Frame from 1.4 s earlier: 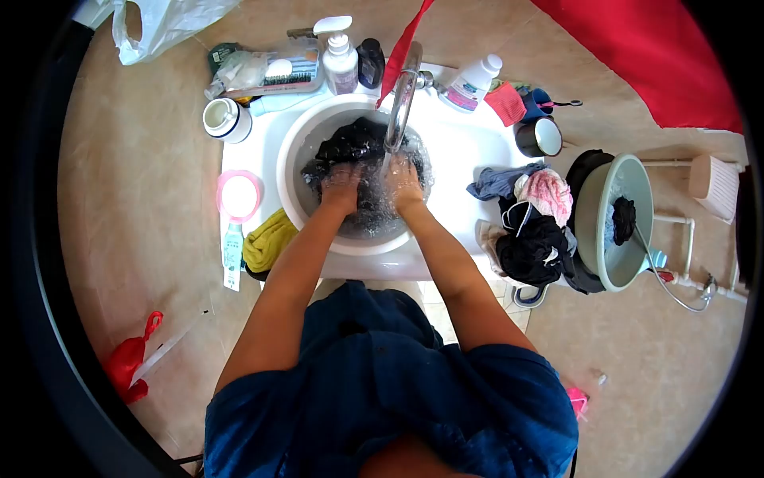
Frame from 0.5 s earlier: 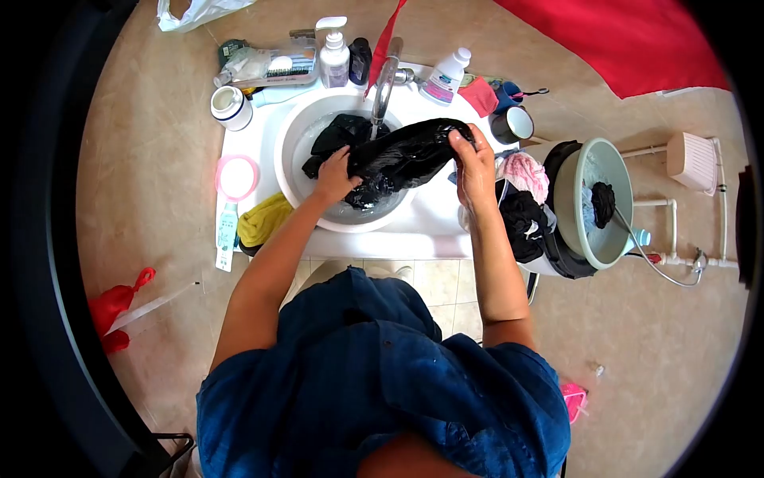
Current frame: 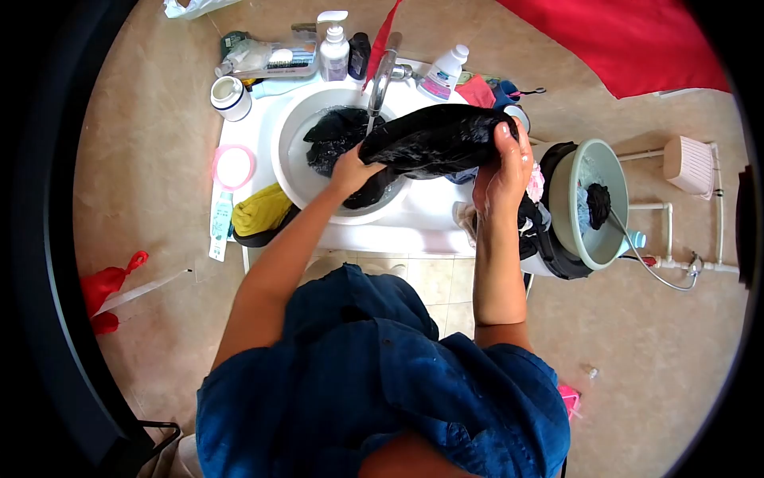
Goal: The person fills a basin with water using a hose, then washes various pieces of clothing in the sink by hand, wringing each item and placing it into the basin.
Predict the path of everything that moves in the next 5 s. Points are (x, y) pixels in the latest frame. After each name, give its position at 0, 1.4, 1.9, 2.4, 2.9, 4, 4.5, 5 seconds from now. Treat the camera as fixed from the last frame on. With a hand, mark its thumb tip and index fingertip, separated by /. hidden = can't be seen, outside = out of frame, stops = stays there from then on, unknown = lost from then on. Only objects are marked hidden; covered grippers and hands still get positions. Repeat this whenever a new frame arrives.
black garment: (412, 143) (349, 137) (351, 149) (362, 147) (370, 163) (349, 160) (359, 157) (439, 135)
left hand: (385, 165)/(375, 145) (346, 159)/(348, 135) (348, 137)/(346, 134) (394, 165)/(385, 160) (351, 140)/(350, 123) (343, 152)/(344, 141) (328, 169)/(324, 156) (435, 41)/(422, 6)
right hand: (496, 126)/(491, 115) (360, 164)/(361, 139) (366, 143)/(371, 146) (389, 140)/(372, 135) (392, 139)/(385, 146) (356, 144)/(361, 133) (409, 150)/(406, 157) (625, 21)/(562, 11)

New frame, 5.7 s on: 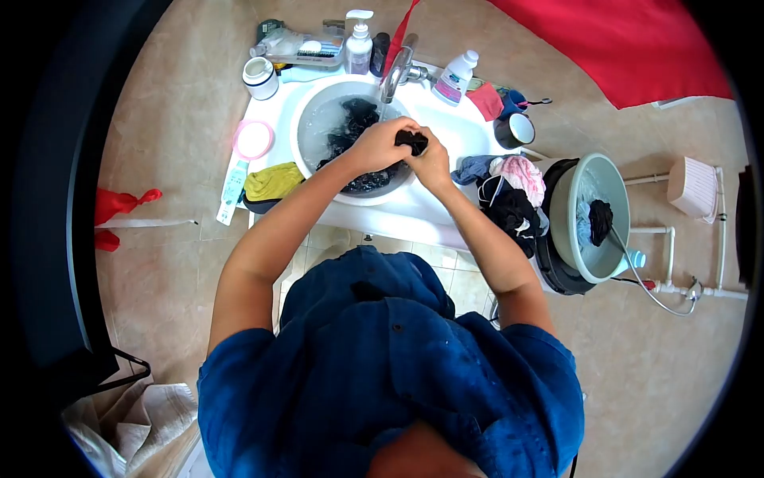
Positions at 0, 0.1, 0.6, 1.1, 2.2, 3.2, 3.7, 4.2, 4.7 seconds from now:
black garment: (368, 146) (380, 153) (506, 64) (391, 143) (366, 168) (404, 158) (423, 179) (439, 171) (433, 164)
left hand: (405, 145)/(414, 124) (392, 149)/(397, 116) (416, 152)/(405, 116) (348, 146)/(339, 136) (346, 152)/(344, 143) (348, 137)/(356, 157) (387, 114)/(422, 129) (423, 138)/(439, 150) (435, 164)/(435, 153)
right hand: (400, 148)/(415, 130) (404, 142)/(417, 133) (625, 37)/(600, 6) (431, 136)/(440, 109) (373, 151)/(377, 135) (415, 139)/(422, 125) (448, 161)/(426, 150) (446, 147)/(442, 142) (440, 139)/(433, 135)

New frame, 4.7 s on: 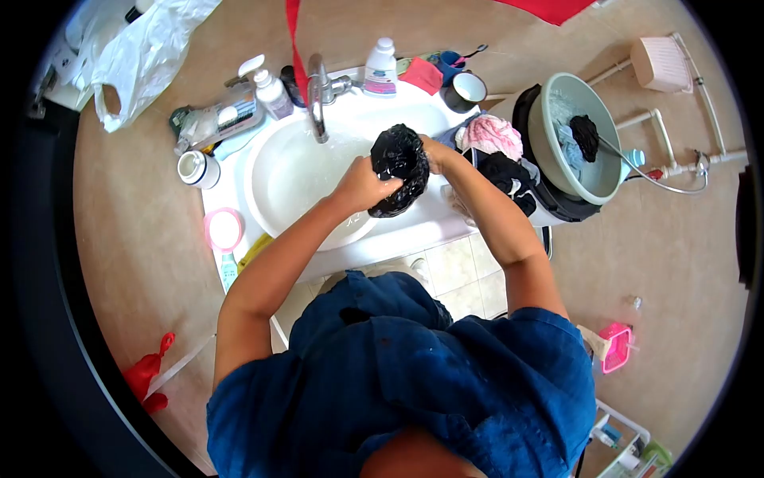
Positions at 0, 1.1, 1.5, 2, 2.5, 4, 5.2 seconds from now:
black garment: (399, 167) (606, 130) (586, 140) stops
black shorts with white drawstring: (506, 179) (506, 179) (503, 190) (427, 164) (313, 182) (333, 186) (344, 184)
left hand: (398, 182)/(394, 169) (596, 171)/(594, 130) (501, 212)/(516, 193) (420, 182)/(412, 171) (331, 195)/(313, 166) (307, 155)/(298, 143) (340, 161)/(328, 162)
right hand: (393, 147)/(384, 145) (635, 160)/(633, 154) (590, 171)/(605, 163) (533, 167)/(541, 145) (360, 191)/(346, 173) (349, 158)/(353, 148) (347, 150)/(332, 162)

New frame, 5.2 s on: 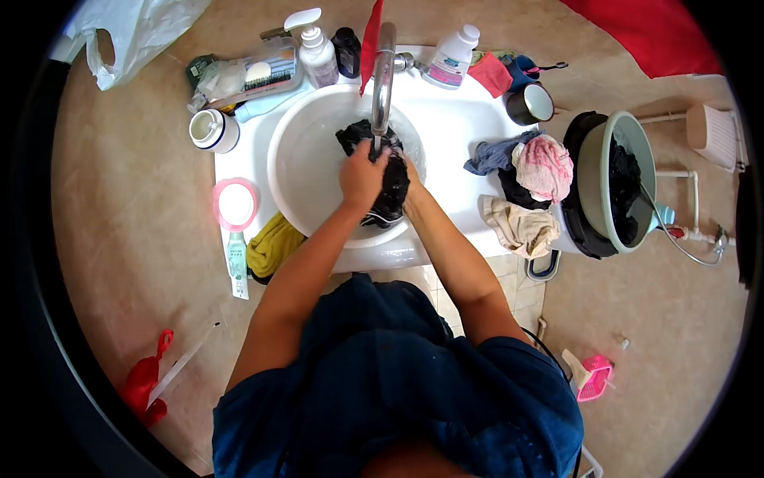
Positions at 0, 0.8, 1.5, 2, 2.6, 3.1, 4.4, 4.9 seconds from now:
black shorts with white drawstring: (382, 176) (340, 166) (348, 166) (357, 161) (346, 175) (341, 167) (335, 177) (342, 189)
left hand: (387, 153)/(372, 151) (361, 188)/(359, 163) (409, 171)/(399, 167) (316, 140)/(313, 134) (366, 150)/(362, 145) (422, 147)/(409, 156) (415, 146)/(412, 143) (367, 156)/(355, 144)
right hand: (395, 140)/(374, 148) (380, 168)/(372, 158) (384, 149)/(370, 145) (404, 140)/(414, 122) (375, 157)/(376, 150) (399, 146)/(379, 145) (406, 142)/(387, 142) (380, 159)/(382, 148)

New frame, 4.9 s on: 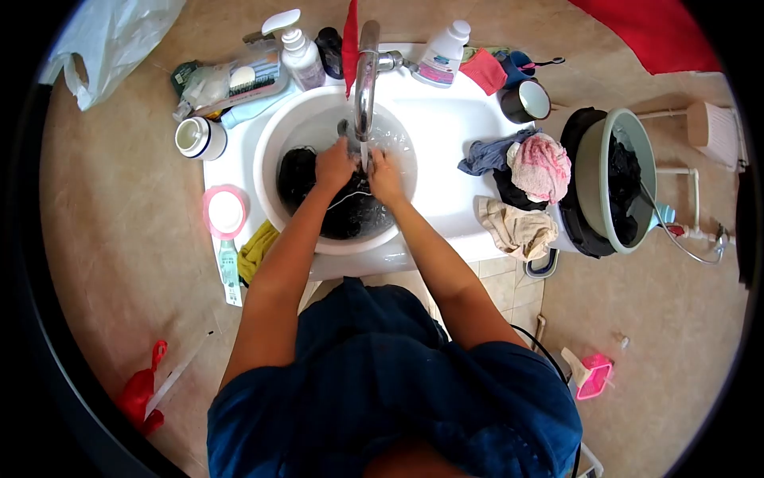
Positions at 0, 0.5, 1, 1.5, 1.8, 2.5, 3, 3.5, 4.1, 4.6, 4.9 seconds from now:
black shorts with white drawstring: (332, 194) (337, 179) (334, 183) (336, 180) (343, 175) (340, 181) (355, 181) (367, 186) (348, 197) (346, 186) (353, 200)
left hand: (357, 159)/(345, 147) (375, 142)/(361, 147) (367, 155)/(363, 152) (360, 170)/(355, 149) (399, 182)/(394, 173) (343, 201)/(341, 158) (358, 154)/(343, 149) (372, 142)/(358, 153) (340, 181)/(334, 163) (305, 169)/(321, 186) (319, 161)/(349, 156)
right hand: (371, 162)/(373, 151) (373, 150)/(366, 151) (403, 80)/(414, 62) (385, 148)/(389, 137) (376, 152)/(360, 154) (364, 184)/(371, 160) (384, 143)/(371, 147) (380, 153)/(369, 153) (355, 180)/(341, 154) (363, 149)/(363, 154) (347, 182)/(341, 182)

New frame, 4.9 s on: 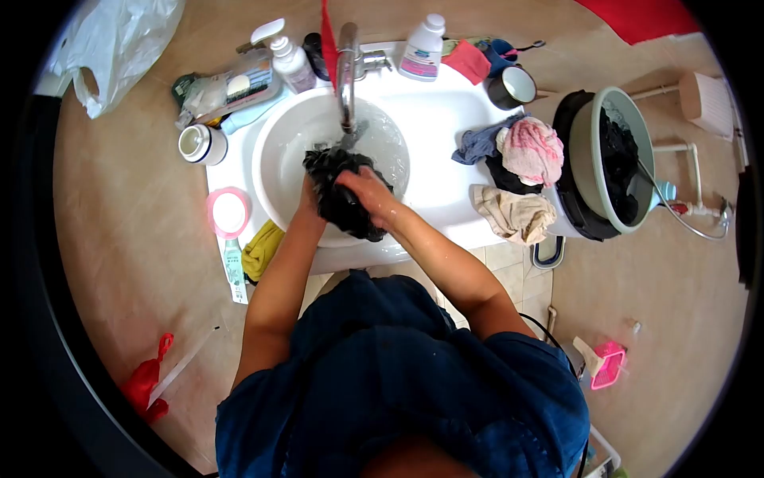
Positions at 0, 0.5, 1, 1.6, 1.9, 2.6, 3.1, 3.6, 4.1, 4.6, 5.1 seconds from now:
black shorts with white drawstring: (346, 191) (381, 174) (388, 169) (441, 147) (491, 159) (631, 171) (625, 164) stops
small grey sock: (310, 158) (310, 158) (310, 158) (310, 158) (310, 158) (310, 158) (319, 155) (423, 166) (634, 152) (615, 183) (615, 183)
beige cloth: (513, 214) (513, 214) (513, 214) (513, 214) (513, 214) (513, 214) (513, 214) (513, 214) (513, 214) (528, 210) (364, 156)
left hand: (313, 158)/(341, 151) (357, 138)/(378, 139) (370, 148)/(404, 144) (438, 135)/(441, 136) (506, 156)/(502, 148) (337, 190)/(310, 166) (354, 183)/(333, 167) (435, 163)/(433, 156) (549, 217)/(558, 188) (532, 219)/(538, 205) (363, 174)/(360, 153)
right hand: (338, 173)/(332, 174) (409, 146)/(391, 144) (418, 171)/(416, 150) (478, 140)/(463, 141) (519, 148)/(502, 146) (630, 172)/(636, 168) (506, 200)/(502, 191) (502, 197)/(487, 186) (651, 164)/(647, 158) (604, 188)/(610, 176) (441, 183)/(438, 168)

